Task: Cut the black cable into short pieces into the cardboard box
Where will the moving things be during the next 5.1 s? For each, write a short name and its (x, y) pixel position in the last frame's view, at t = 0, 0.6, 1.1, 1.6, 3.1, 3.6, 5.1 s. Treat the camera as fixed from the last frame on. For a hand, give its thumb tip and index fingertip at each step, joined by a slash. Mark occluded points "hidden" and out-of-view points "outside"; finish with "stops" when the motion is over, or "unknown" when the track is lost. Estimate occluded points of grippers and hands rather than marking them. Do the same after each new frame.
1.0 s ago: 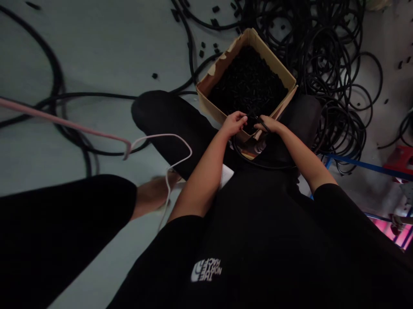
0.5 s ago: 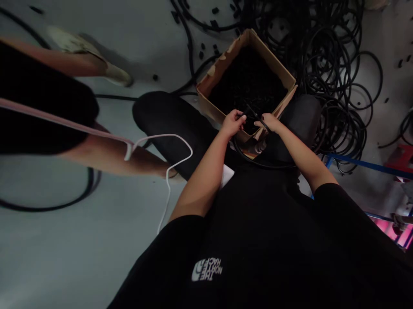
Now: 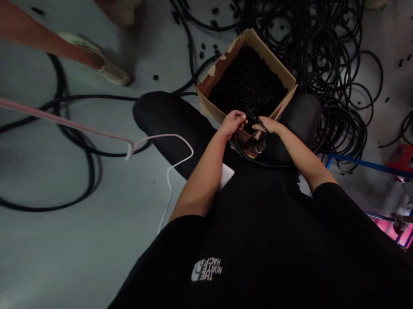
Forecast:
black cable: (236, 144) (238, 142) (239, 143) (241, 137) (241, 144) stops
left hand: (249, 115)/(243, 115) (246, 112)/(240, 112) (247, 116)/(241, 115) (243, 107)/(240, 107) (247, 120)/(242, 116) stops

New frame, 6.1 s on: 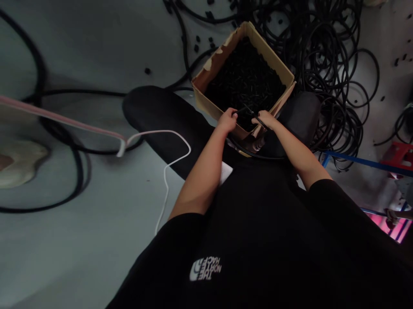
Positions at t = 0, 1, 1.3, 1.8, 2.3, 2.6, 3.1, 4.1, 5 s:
left hand: (236, 117)/(236, 114) (250, 117)/(243, 115) (246, 118)/(240, 114) (245, 114)/(243, 110) (247, 113)/(243, 111) (243, 117)/(238, 113) (244, 121)/(239, 115) (249, 116)/(242, 113) (248, 114)/(241, 114)

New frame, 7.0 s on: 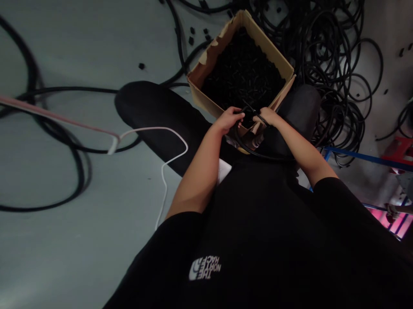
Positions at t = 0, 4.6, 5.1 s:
black cable: (239, 140) (252, 136) (251, 144)
left hand: (246, 116)/(242, 112) (250, 103)/(249, 105) (258, 108)/(251, 114)

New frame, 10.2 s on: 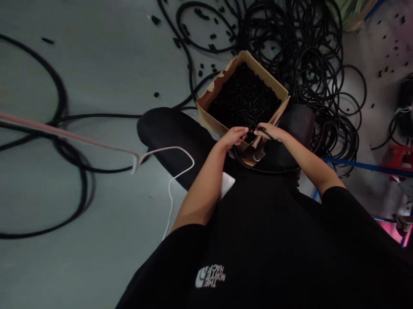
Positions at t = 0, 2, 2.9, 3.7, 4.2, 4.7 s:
left hand: (254, 129)/(248, 134) (240, 122)/(241, 123) (244, 130)/(242, 128) (242, 125)/(242, 127) (247, 130)/(243, 128) (246, 129)/(242, 128)

